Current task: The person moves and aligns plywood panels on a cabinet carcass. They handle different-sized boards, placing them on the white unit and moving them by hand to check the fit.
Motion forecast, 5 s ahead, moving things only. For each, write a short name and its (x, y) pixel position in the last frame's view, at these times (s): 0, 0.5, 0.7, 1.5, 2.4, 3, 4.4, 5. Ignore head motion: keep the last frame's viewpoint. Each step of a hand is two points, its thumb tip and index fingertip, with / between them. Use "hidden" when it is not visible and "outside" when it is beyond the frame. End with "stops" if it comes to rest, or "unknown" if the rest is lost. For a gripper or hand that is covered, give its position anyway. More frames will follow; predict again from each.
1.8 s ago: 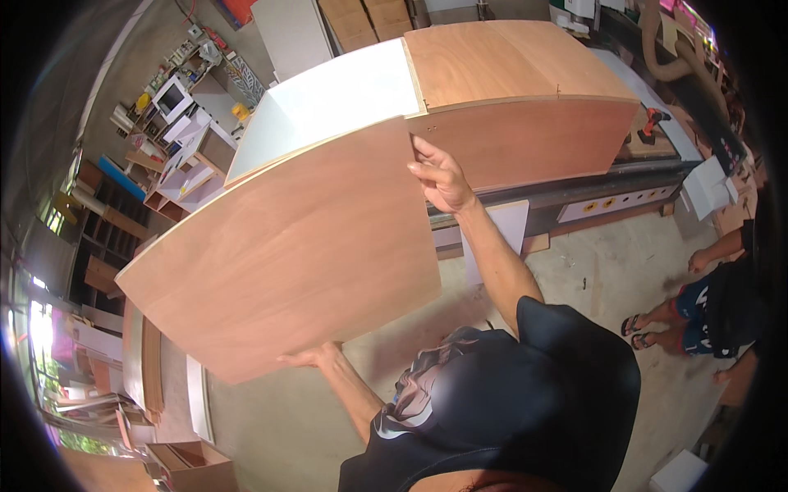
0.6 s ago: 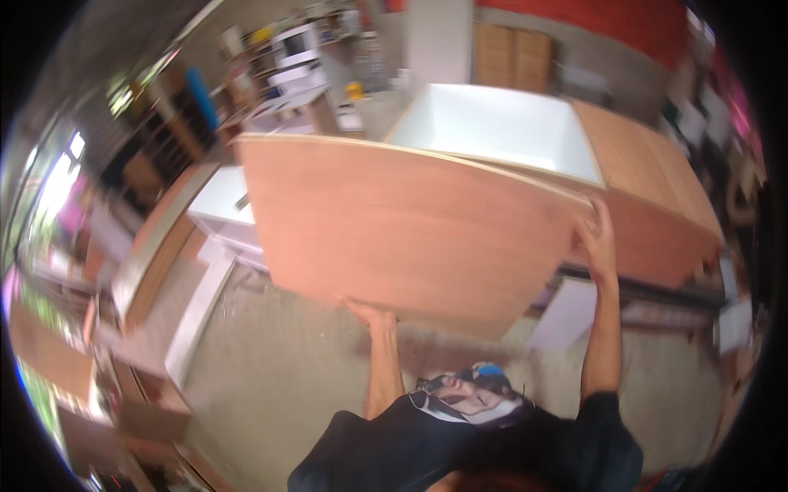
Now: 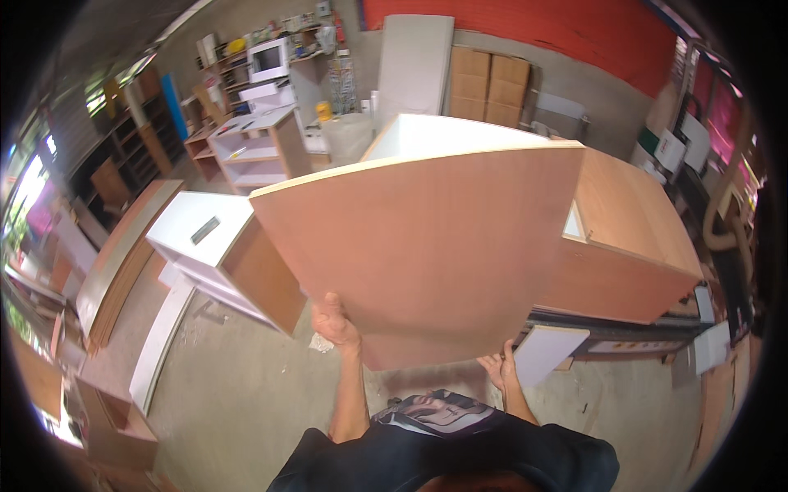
large plywood panel with white back: (431, 252) (424, 239) (419, 226) (431, 218) (469, 186) (501, 181) (501, 186) (499, 188)
left hand: (327, 294)/(337, 297) (326, 256)/(333, 267) (316, 242)/(326, 252) (364, 116)/(360, 125) (410, 129)/(406, 140) (440, 132)/(435, 140) stops
right hand: (512, 341)/(498, 340) (500, 344)/(480, 344) (492, 345)/(475, 341) (572, 287)/(571, 272) (547, 251)/(550, 253) (553, 238)/(553, 244) (538, 238)/(529, 249) (545, 230)/(532, 248)

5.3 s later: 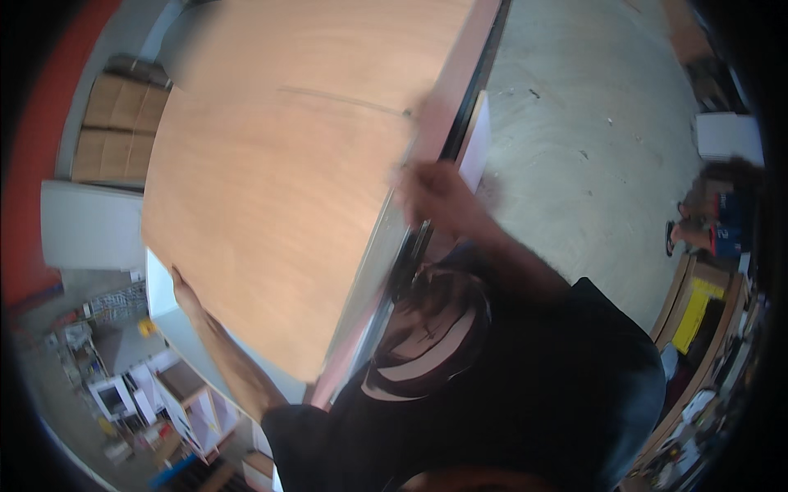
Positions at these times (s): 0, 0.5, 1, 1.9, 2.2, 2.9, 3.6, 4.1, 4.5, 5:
large plywood panel with white back: (265, 221) (280, 222) (277, 225) (270, 197) (272, 201) (256, 205) (270, 185) (269, 200) (269, 204) (272, 196)
left hand: (173, 268)/(181, 253) (174, 258)/(184, 253) (176, 247)/(183, 250) (149, 203)/(149, 209) (146, 203)/(146, 208) (148, 171)/(145, 178) (175, 98)/(174, 104) (180, 118)/(165, 111) (175, 256)/(178, 256) (177, 260)/(179, 259)
right hand: (390, 177)/(404, 203) (402, 161)/(404, 170) (397, 204)/(408, 170) (397, 245)/(409, 180) (393, 239)/(432, 153) (376, 253)/(426, 146) (395, 249)/(430, 154) (388, 244)/(429, 147) (413, 202)/(441, 130) (412, 221)/(431, 142)

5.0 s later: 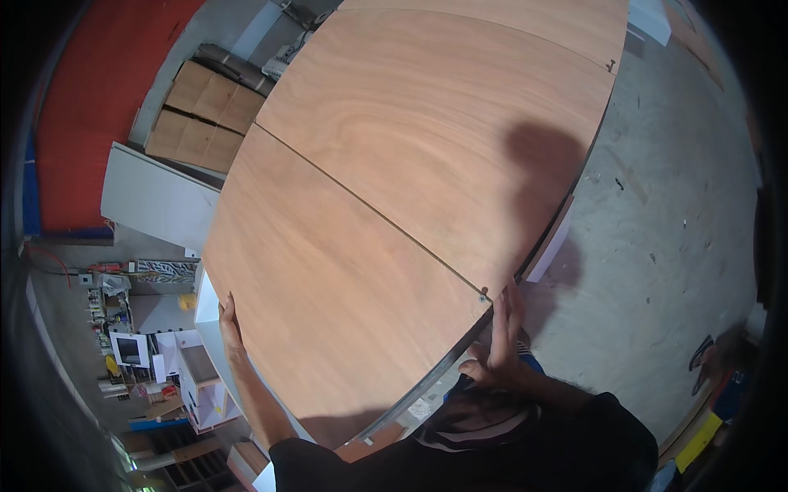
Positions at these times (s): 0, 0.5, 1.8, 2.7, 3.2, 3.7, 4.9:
large plywood panel with white back: (330, 283) (332, 286) (309, 277) (339, 285) (329, 301) (321, 295) (307, 287)
left hand: (228, 297)/(231, 290) (230, 295)/(235, 283) (256, 311)/(246, 295) (335, 429)/(313, 422) (350, 426)/(317, 420) (351, 425)/(313, 420) (353, 416)/(306, 419)
right hand: (454, 364)/(498, 294) (454, 354)/(501, 286) (426, 368)/(444, 316) (478, 296)/(488, 257) (413, 366)/(391, 343) (405, 358)/(381, 337) (396, 361)/(375, 340)

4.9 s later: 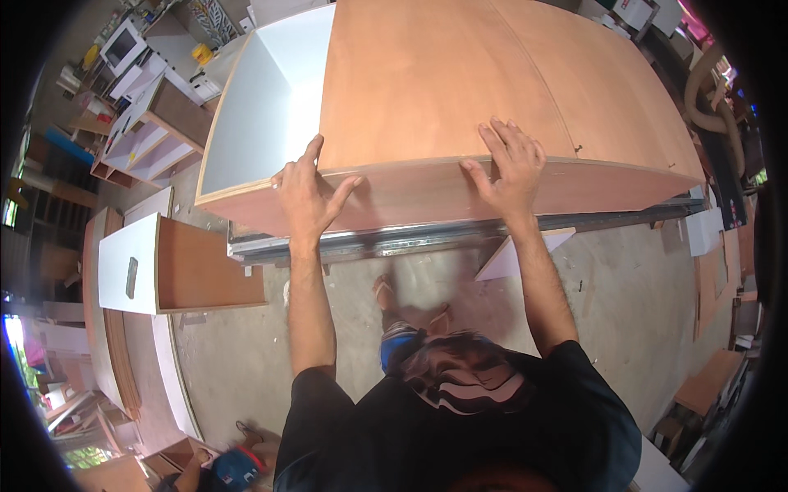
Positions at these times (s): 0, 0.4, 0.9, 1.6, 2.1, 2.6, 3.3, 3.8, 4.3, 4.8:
left hand: (360, 180)/(320, 141) (362, 179)/(321, 139) (330, 153)/(313, 125) (358, 179)/(324, 136) (354, 167)/(328, 136) (482, 158)/(473, 141) (562, 160)/(556, 145) (553, 164)/(545, 145) (421, 338)/(406, 348) (413, 331)/(388, 343)
right hand: (466, 162)/(483, 130) (469, 161)/(486, 129) (477, 156)/(483, 133) (473, 167)/(483, 140) (534, 222)/(546, 205) (504, 273)/(512, 257) (508, 270)/(515, 257) (489, 264)/(493, 250) (473, 334)/(483, 335) (459, 322)/(469, 321)

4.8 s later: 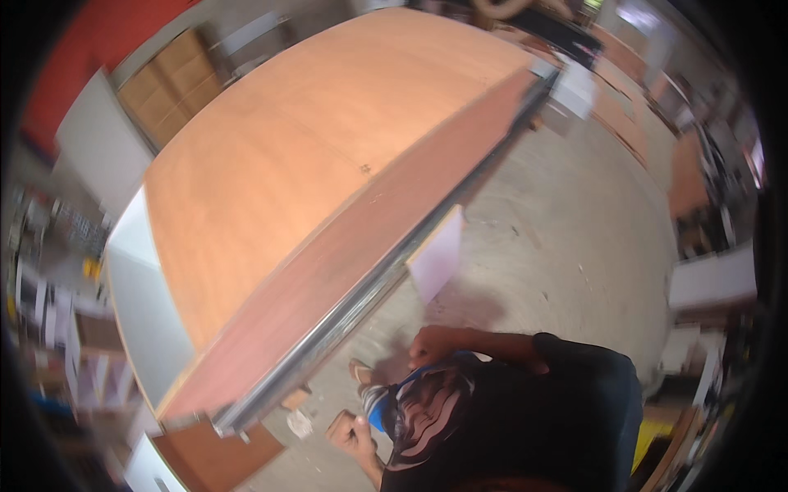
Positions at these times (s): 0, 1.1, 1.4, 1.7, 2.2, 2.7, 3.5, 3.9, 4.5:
large plywood panel with white back: (240, 191) (240, 191) (240, 191) (240, 191) (240, 191) (240, 191) (232, 209) stops
left hand: (363, 415)/(359, 432) (366, 395)/(355, 410) (417, 419)/(402, 431) (399, 389)/(387, 404) (373, 398)/(368, 414) (203, 356)/(205, 364) (187, 217)/(194, 212) (175, 223)/(185, 202) (175, 219)/(189, 200)
right hand: (414, 366)/(424, 358) (417, 389)/(435, 377) (416, 373)/(432, 353) (399, 360)/(412, 349) (380, 370)/(392, 354) (325, 267)/(328, 272) (317, 233)/(337, 240) (309, 232)/(343, 247) (301, 230)/(329, 268)

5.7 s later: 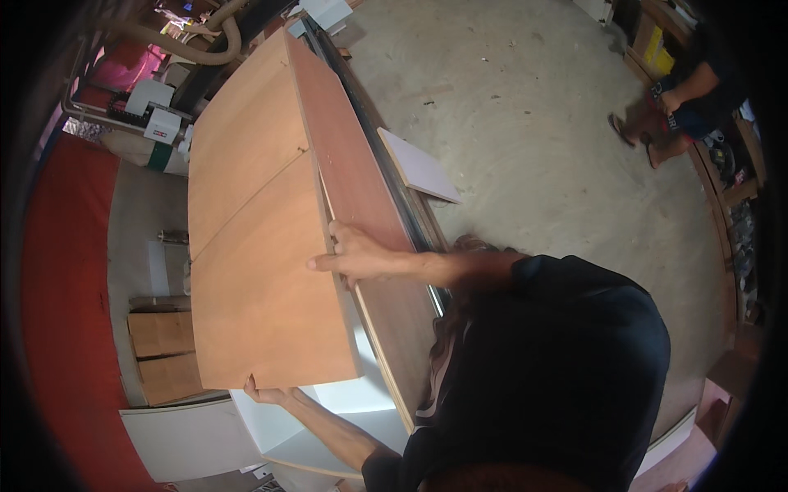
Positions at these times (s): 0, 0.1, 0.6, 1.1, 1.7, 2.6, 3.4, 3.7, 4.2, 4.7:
large plywood panel with white back: (265, 295) (264, 295) (228, 273) (379, 36) (475, 32) (415, 90) (393, 107) (391, 118) (395, 125) (395, 125)
left hand: (247, 380)/(240, 359) (242, 384)/(234, 362) (247, 446)/(224, 414) (301, 158)/(283, 144) (447, 46)/(445, 43) (429, 103)/(429, 108) (401, 125)/(411, 129) (466, 140)/(471, 141) (507, 82)/(508, 84) (552, 103)/(547, 102)
right hand: (316, 262)/(334, 246) (309, 262)/(323, 232) (316, 201)/(297, 191) (450, 27)/(425, 34) (539, 25)/(529, 27) (412, 71)/(412, 72) (381, 107)/(386, 108) (369, 118)/(375, 120) (366, 124)/(372, 126) (423, 150)/(420, 153)

